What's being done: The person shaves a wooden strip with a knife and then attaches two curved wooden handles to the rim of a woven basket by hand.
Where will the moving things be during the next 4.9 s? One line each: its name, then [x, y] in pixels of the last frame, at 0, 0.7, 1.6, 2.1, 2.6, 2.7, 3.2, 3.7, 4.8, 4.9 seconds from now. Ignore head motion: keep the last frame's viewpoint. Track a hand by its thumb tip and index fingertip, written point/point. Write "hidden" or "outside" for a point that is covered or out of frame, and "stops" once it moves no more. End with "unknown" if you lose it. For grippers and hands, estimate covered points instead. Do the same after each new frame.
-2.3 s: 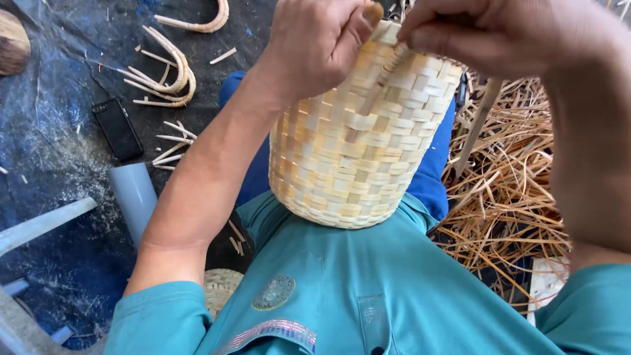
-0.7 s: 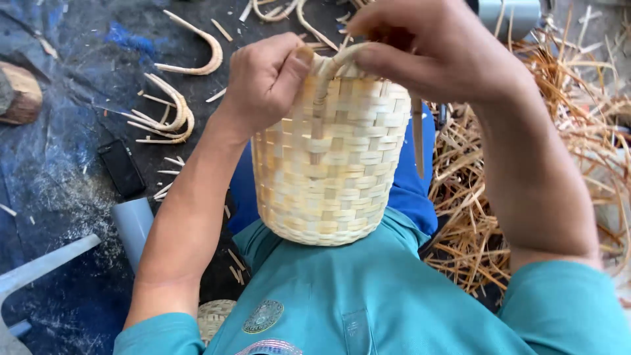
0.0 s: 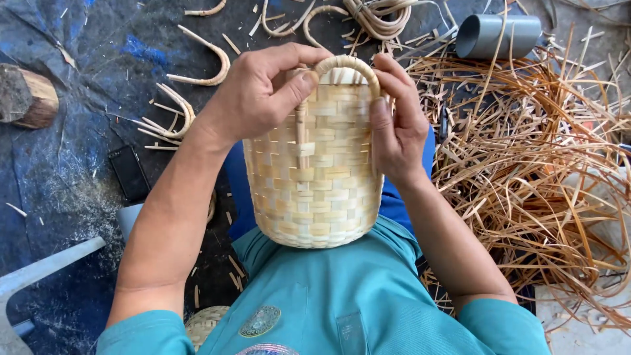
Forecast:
woven bamboo basket: [315, 158] [312, 138] [312, 132] [311, 132] [319, 138] [323, 143] [325, 149] [328, 152] [331, 145] [329, 147]
curved wrapped wooden handle: [343, 63] [317, 43] [323, 48] [321, 47] [335, 48] [351, 51] [336, 39] [320, 42] [326, 29] [322, 29]
left hand: [312, 79]/[325, 62] [293, 41]/[293, 63] unknown
right hand: [375, 101]/[370, 73] [344, 131]/[340, 57] [350, 115]/[343, 51] [344, 117]/[341, 51] [361, 122]/[361, 53] [377, 111]/[371, 54] [360, 58]/[369, 72] [338, 54]/[361, 67] [337, 48]/[355, 57] [333, 46]/[352, 58]

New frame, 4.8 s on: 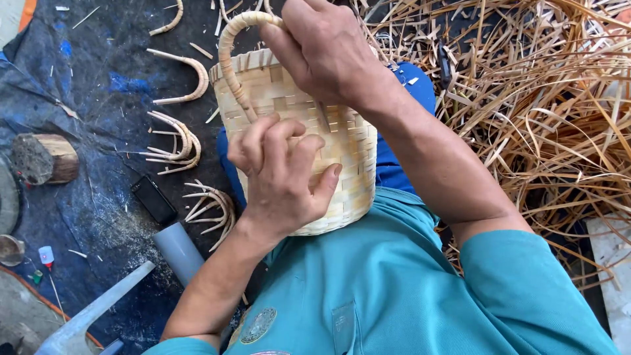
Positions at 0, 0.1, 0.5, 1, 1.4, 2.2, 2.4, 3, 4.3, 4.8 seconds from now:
woven bamboo basket: [298, 141] [298, 142] [308, 142] [309, 140] [301, 133] [299, 135] [302, 131] [309, 123] [302, 149] [300, 155]
curved wrapped wooden handle: [251, 19] [247, 21] [250, 27] [253, 21] [254, 20] [272, 31] [266, 30] [271, 27] [282, 63] [268, 64]
left hand: [334, 164]/[317, 142] [334, 166]/[315, 140] [336, 158]/[318, 134] [336, 157]/[318, 131] [334, 156]/[317, 130] [317, 165]/[297, 138] [346, 178]/[324, 154] [356, 169]/[324, 147] [252, 73]/[259, 71] [238, 82]/[248, 73]
right hand: [272, 34]/[296, 36] [266, 35]/[293, 38] [265, 39]/[288, 36] [263, 32]/[290, 34] [273, 37]/[296, 42] [301, 49]/[310, 52] [297, 46]/[307, 53] [299, 50]/[306, 50] [294, 71]/[312, 68] outside/[366, 8]

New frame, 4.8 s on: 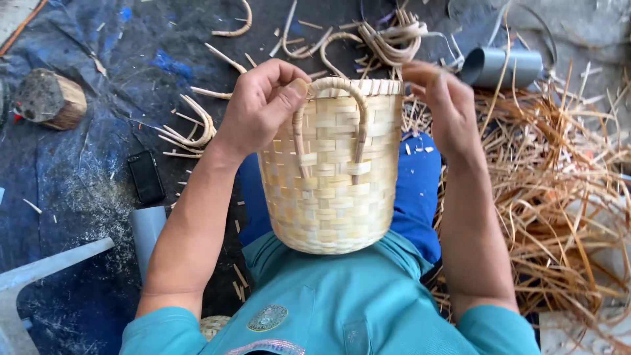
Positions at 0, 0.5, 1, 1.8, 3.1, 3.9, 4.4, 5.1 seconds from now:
woven bamboo basket: [330, 166] [397, 157] [382, 171] [379, 172] [368, 166] [355, 166] [350, 166] [346, 162]
curved wrapped wooden handle: [330, 84] [307, 156] [295, 189] [303, 174] [302, 188] [272, 184] [267, 186] [266, 217]
left hand: [304, 89]/[307, 86] [293, 166]/[301, 151] [322, 183]/[318, 163] [343, 220]/[319, 206] [311, 245]/[270, 151] [291, 174]/[296, 157] [297, 169]/[283, 154] [287, 167]/[307, 157]
right hand: [441, 73]/[410, 72] [490, 93]/[436, 97] [427, 136]/[407, 121] [427, 103]/[394, 103] [403, 130]/[378, 116] [388, 130]/[374, 112] [383, 134]/[369, 116] [386, 156]/[369, 121]

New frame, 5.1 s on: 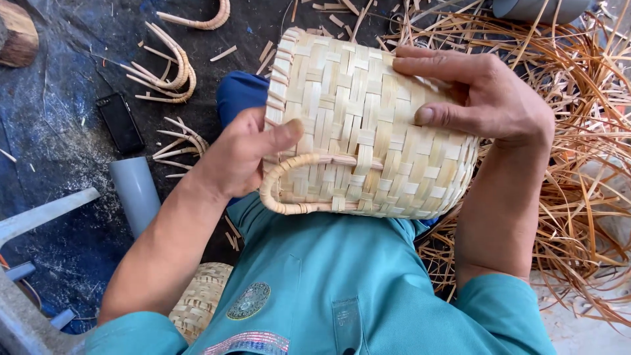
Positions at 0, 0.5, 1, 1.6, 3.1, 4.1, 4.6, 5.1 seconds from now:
woven bamboo basket: [370, 123] [376, 128] [379, 128] [377, 128] [386, 122] [381, 125] [369, 122] [375, 119]
curved wrapped wooden handle: [268, 185] [277, 186] [286, 192] [285, 194] [295, 206] [294, 196] [285, 182] [284, 179]
left hand: [296, 128]/[321, 113] [315, 136]/[342, 119] [317, 142]/[343, 120] [319, 139]/[340, 119] [330, 150]/[354, 134] [321, 147]/[346, 120] [312, 125]/[339, 105] [306, 116]/[335, 105]
right hand: [422, 120]/[403, 69] [418, 123]/[404, 72] [369, 152]/[386, 85] [364, 146]/[387, 91] [395, 230]/[363, 168] [400, 163]/[422, 103] [382, 162]/[409, 99] [381, 198]/[389, 176]

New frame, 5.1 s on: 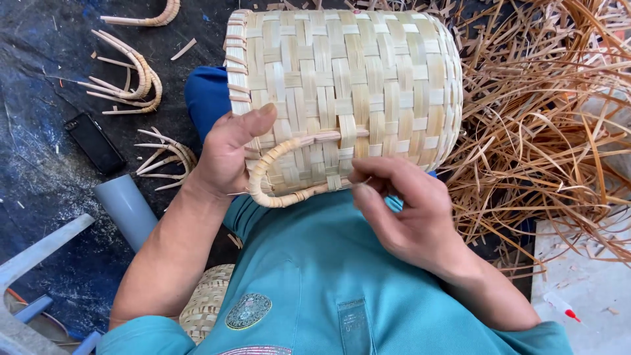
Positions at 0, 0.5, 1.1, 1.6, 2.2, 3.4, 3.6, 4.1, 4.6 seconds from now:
woven bamboo basket: [343, 99] [342, 100] [346, 112] [318, 100] [336, 88] [335, 108] [333, 107] [330, 109] [325, 104]
curved wrapped wooden handle: [256, 180] [264, 189] [256, 154] [256, 139] [247, 112] [242, 164] [244, 167] [240, 170] [238, 167]
left hand: [265, 109]/[298, 90] [264, 115]/[302, 99] [221, 66]/[296, 54] [184, 78]/[262, 55] [299, 168]/[239, 85] [300, 133]/[263, 123] [290, 133]/[266, 133] [282, 136]/[262, 140] [287, 143]/[254, 144]
right hand: [360, 186]/[364, 161] [342, 162]/[363, 160] [421, 80]/[409, 34] [433, 52]/[409, 27] [429, 25]/[405, 7] [422, 78]/[407, 51] [419, 84]/[406, 57] [413, 93]/[405, 63] [406, 104]/[403, 71]

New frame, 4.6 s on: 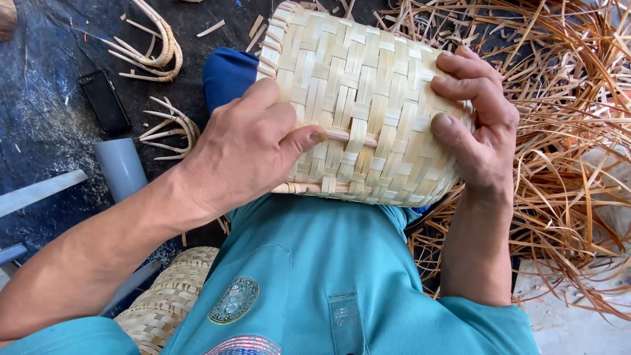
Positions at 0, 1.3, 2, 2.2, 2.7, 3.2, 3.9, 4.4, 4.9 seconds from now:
woven bamboo basket: [360, 108] [371, 100] [364, 90] [215, 111] [122, 170] [138, 85] [189, 101] [191, 116] [210, 103]
curved wrapped wooden handle: [264, 153] [271, 110] [219, 180] [135, 201] hidden hidden hidden hidden hidden
curved wrapped wooden handle: hidden hidden hidden hidden hidden hidden [272, 43] [297, 102] [302, 89]
left hand: [317, 138]/[284, 134] [318, 162]/[312, 138] [192, 183]/[227, 129] [29, 157]/[109, 91] outside outside/[19, 69] [54, 99]/[49, 62] [93, 31]/[103, 37] [131, 12]/[139, 26]
right hand: [438, 124]/[437, 92] [467, 72]/[455, 36] [507, 71]/[458, 42] [364, 69]/[333, 49] [340, 92]/[345, 92] [371, 71]/[365, 66] [273, 158]/[273, 60] [290, 198]/[291, 122] [299, 180]/[307, 111]

